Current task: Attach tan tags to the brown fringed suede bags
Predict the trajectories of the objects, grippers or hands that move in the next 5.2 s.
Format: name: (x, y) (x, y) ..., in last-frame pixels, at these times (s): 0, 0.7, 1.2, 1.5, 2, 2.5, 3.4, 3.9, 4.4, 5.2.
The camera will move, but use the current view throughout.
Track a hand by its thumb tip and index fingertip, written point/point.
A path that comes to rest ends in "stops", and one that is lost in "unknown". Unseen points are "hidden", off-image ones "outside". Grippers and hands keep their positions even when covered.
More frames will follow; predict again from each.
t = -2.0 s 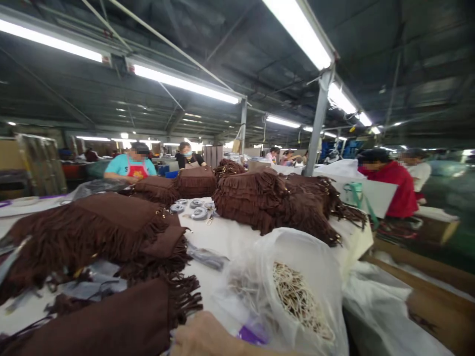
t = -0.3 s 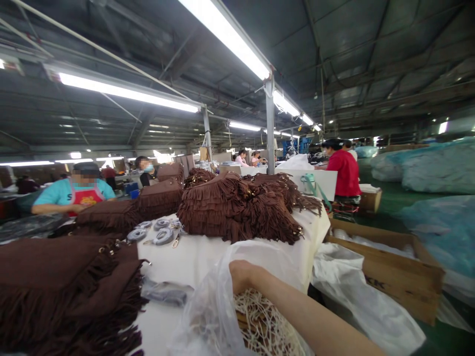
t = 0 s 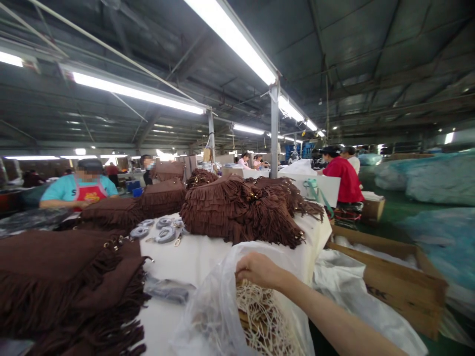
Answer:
tan paper tag with string: hidden (199, 287) (162, 298) (173, 294) hidden hidden outside outside outside outside
right hand: (241, 276)/(239, 279) (203, 277)/(208, 290) (157, 293)/(164, 305) (178, 282)/(180, 297) outside outside outside outside outside outside

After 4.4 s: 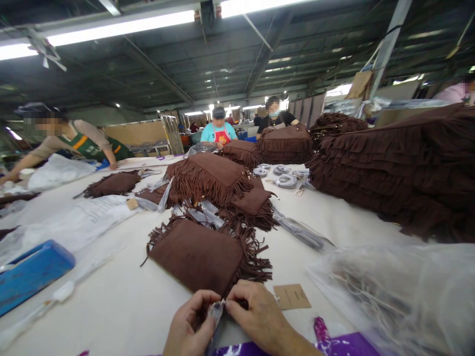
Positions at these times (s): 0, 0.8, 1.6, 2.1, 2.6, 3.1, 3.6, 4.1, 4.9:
left hand: (223, 308)/(221, 306) (213, 320)/(210, 320) (215, 314)/(218, 322) (217, 317)/(222, 330) (211, 306)/(218, 294) (218, 306)/(223, 322) (219, 266)/(221, 277) (231, 284)/(225, 299) (217, 271)/(214, 280)
right hand: (230, 303)/(226, 313) (237, 311)/(230, 320) (236, 308)/(231, 318) (234, 308)/(229, 319) (228, 316)/(223, 318) (229, 317)/(224, 318) (229, 285)/(227, 291) (233, 280)/(236, 291) (255, 297)/(247, 296)

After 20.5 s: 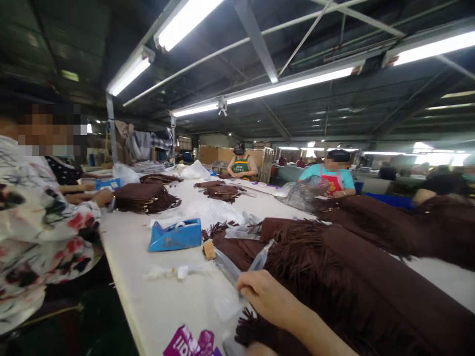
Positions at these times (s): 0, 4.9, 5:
left hand: (259, 332)/(265, 327) outside outside

